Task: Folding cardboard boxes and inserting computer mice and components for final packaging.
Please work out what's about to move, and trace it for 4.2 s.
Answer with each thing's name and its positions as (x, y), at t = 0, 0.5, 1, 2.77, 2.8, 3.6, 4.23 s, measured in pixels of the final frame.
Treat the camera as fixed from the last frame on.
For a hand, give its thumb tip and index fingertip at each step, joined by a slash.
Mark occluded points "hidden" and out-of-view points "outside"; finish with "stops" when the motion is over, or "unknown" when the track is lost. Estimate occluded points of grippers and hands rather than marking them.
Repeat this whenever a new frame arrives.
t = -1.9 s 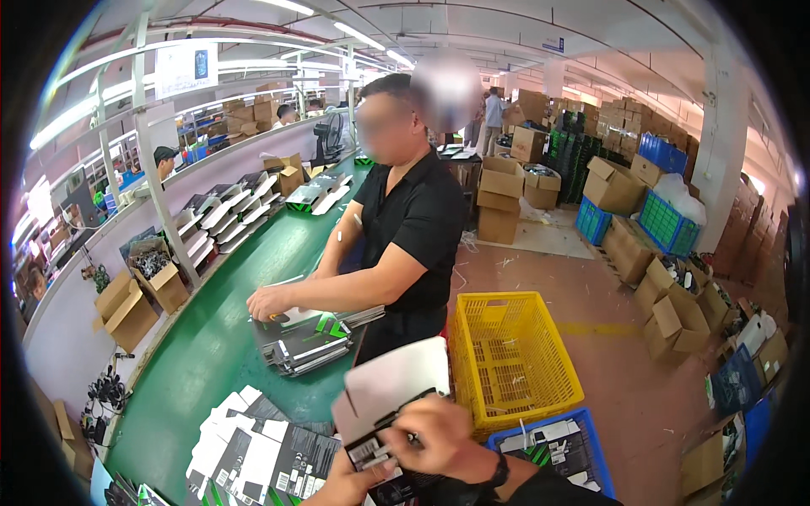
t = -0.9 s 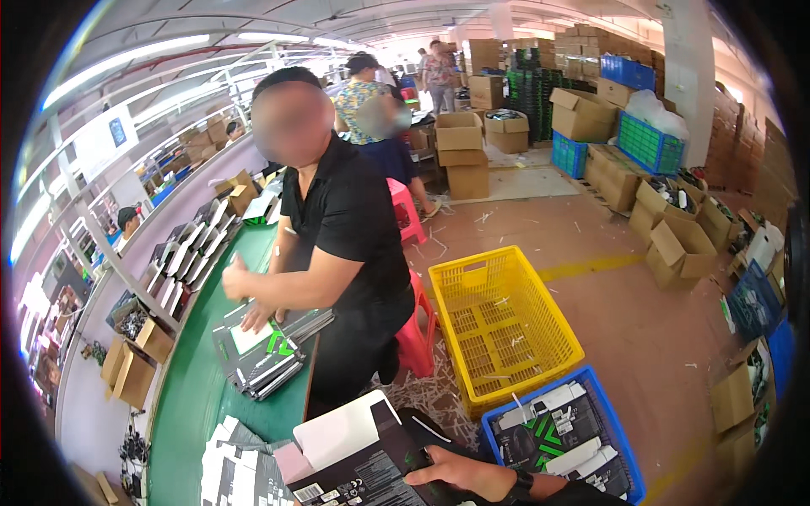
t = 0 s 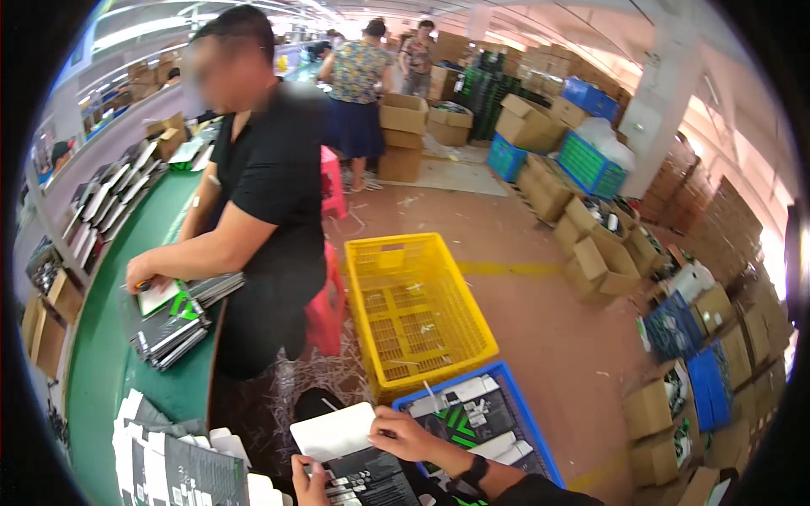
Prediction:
black and green mouse box: (354, 471) (351, 476) (354, 483) (388, 491) (389, 491) (392, 481) (120, 392)
small craft knife: hidden hidden hidden (398, 447) (398, 448) (407, 438) (371, 422)
left hand: (318, 464)/(315, 459) (306, 450)/(310, 449) (301, 456)/(303, 447) (341, 472)/(334, 468) (341, 472)/(334, 468) (348, 474)/(306, 447) (83, 439)/(93, 440)
right hand: (369, 439)/(374, 436) (356, 426)/(356, 422) (347, 435)/(348, 434) (389, 425)/(371, 442) (390, 426)/(371, 441) (385, 441)/(385, 440) (342, 423)/(346, 424)

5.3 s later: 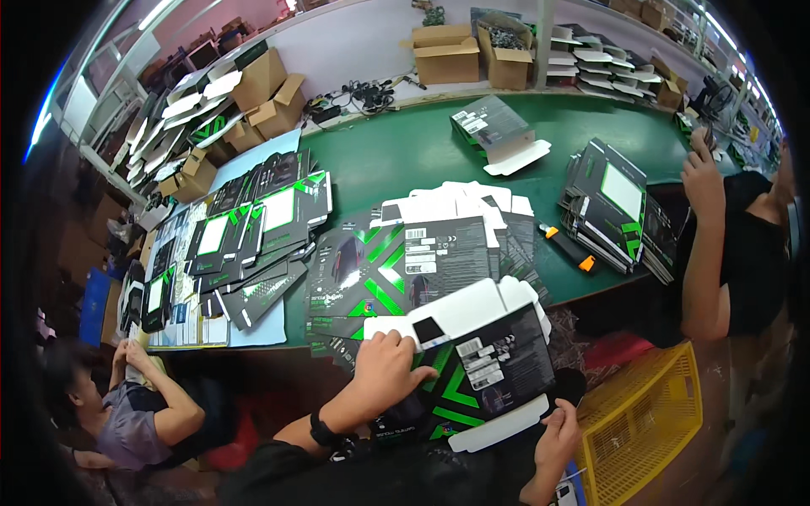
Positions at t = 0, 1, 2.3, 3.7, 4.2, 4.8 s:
black and green mouse box: (462, 373) (528, 412) (582, 393) (532, 415) (521, 410) (520, 313)
small craft knife: hidden hidden (693, 454) hidden hidden (671, 399)
left hand: (427, 375)/(403, 352) (568, 405)/(566, 393) (601, 325)/(605, 330) (561, 410)/(566, 394) (557, 410)/(561, 395) (570, 318)/(558, 338)
right hand: (559, 409)/(560, 403) (603, 394)/(618, 388) (697, 422)/(699, 429) (591, 408)/(610, 407) (577, 415)/(598, 415) (670, 368)/(677, 375)

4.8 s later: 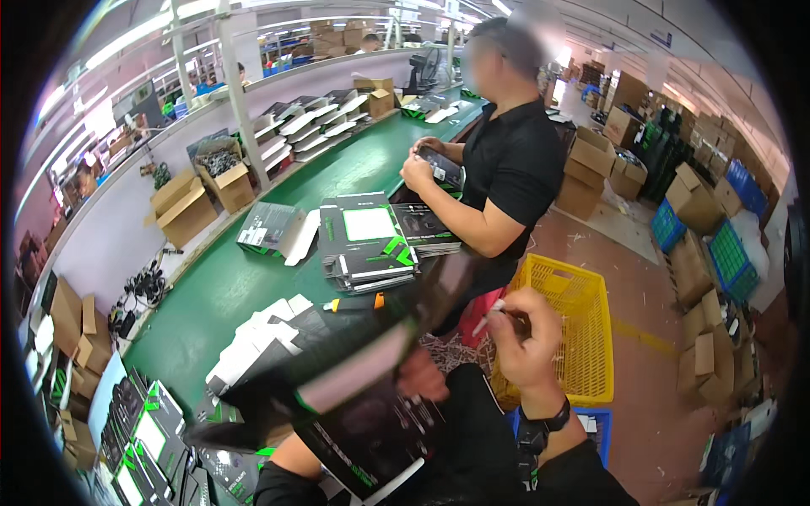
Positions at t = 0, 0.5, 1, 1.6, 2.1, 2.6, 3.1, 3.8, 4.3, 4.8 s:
black and green mouse box: (354, 379) (369, 372) (390, 387) (389, 405) (346, 379) (347, 381) (351, 381) (289, 339) (409, 368) (440, 403)
small craft knife: (519, 325) (572, 320) (527, 321) (527, 340) (526, 354) (518, 347) (512, 351) (525, 339) (532, 333) (531, 344)
left hand: (391, 351)/(398, 371) (436, 408)/(433, 420) (436, 420)/(439, 425) (426, 421)/(437, 423) (413, 415)/(422, 420) (409, 416)/(415, 423) (410, 413)/(413, 421) (368, 361)/(366, 368) (365, 329)/(358, 346) (424, 379)/(401, 370)
right hand: (493, 311)/(505, 309) (546, 296)/(553, 302) (497, 308)/(520, 308) (475, 366)/(502, 362) (497, 344)/(516, 345) (491, 336)/(507, 337) (484, 339)/(503, 339) (447, 347)/(462, 345) (510, 337)/(522, 330) (443, 408)/(464, 385)

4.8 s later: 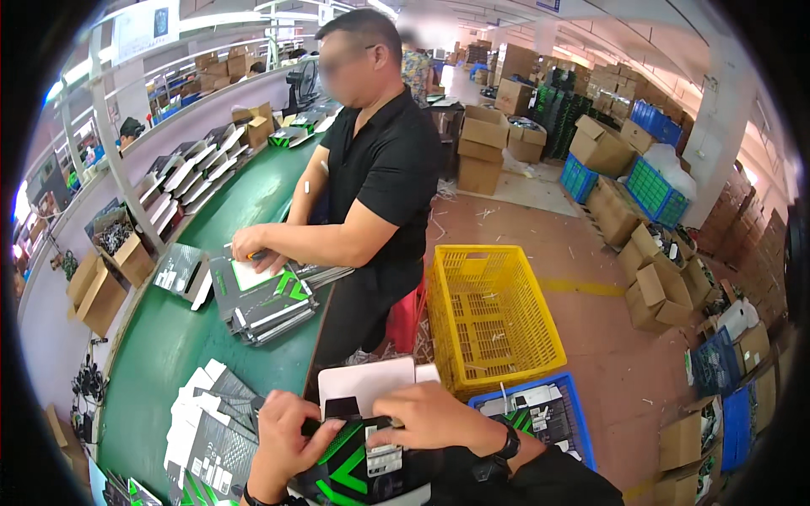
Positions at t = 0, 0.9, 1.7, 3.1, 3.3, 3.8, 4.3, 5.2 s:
black and green mouse box: (367, 443) (391, 415) (403, 419) (438, 469) (429, 475) (430, 482) (430, 479) (428, 475)
small craft knife: (444, 352) (444, 382) hidden (493, 431) (491, 435) (488, 429) (493, 432) (491, 445)
left hand: (341, 425)/(315, 423) (372, 439)/(361, 402) (351, 452)/(346, 446) (416, 473)/(408, 463) (413, 479)/(410, 468) (405, 478)/(410, 468) (418, 489)/(411, 478) (413, 492)/(409, 487)
right hand: (372, 445)/(387, 416) (412, 379)/(421, 366) (426, 415)/(433, 392) (467, 448)/(461, 436) (468, 451)/(459, 441) (458, 444)/(457, 439) (470, 439)/(459, 443) (462, 460)/(456, 449)

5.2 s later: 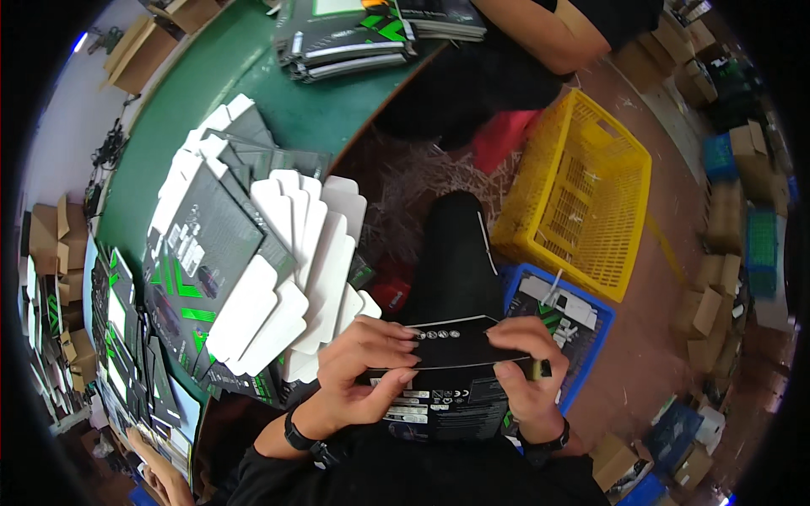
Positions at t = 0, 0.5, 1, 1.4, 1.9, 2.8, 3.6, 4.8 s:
black and green mouse box: (449, 383) (316, 360) (136, 76) stops
black and green mouse box: (196, 266) (196, 266) (196, 266) (199, 268) (162, 257) (323, 419) (340, 415) (250, 306)
small craft knife: (538, 369) (572, 340) (506, 344) hidden hidden hidden hidden (534, 123)
left hand: (411, 369)/(411, 360) (306, 304)/(251, 221) (223, 268)/(182, 257) (204, 285)/(164, 269) (192, 236)/(167, 229) (361, 336)/(373, 320) (364, 292)/(394, 276) (386, 324)/(381, 330)
right hand: (494, 362)/(498, 343) (574, 314)/(553, 315) (533, 323)/(490, 332) (456, 289)/(454, 309) (428, 307)/(453, 306) (406, 299)/(457, 284) (426, 362)/(492, 341) (487, 84)/(528, 87)

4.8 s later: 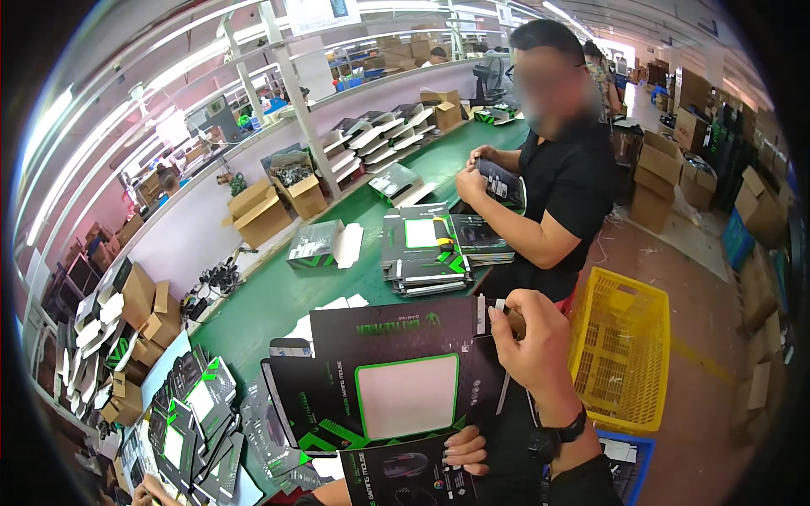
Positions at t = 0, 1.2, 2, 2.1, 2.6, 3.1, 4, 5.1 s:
black and green mouse box: (399, 392) (408, 397) (360, 401) (364, 399) (370, 398) (331, 364) (522, 361) (514, 398)
small craft knife: (514, 321) hidden (502, 359) (502, 359) hidden hidden hidden hidden
left hand: (449, 439)/(446, 445) (454, 450)/(448, 454) (426, 442)/(421, 449) (428, 443)/(422, 449) (431, 445)/(426, 451) (292, 340)/(306, 350) (503, 436)/(485, 355) (486, 395)/(485, 368)
right hand: (495, 309)/(510, 307) (481, 338)/(508, 337) (479, 346)/(488, 347) (478, 346)/(489, 347) (462, 369)/(483, 369) (488, 396)/(496, 366) (480, 393)/(514, 389) (545, 396)/(549, 380)

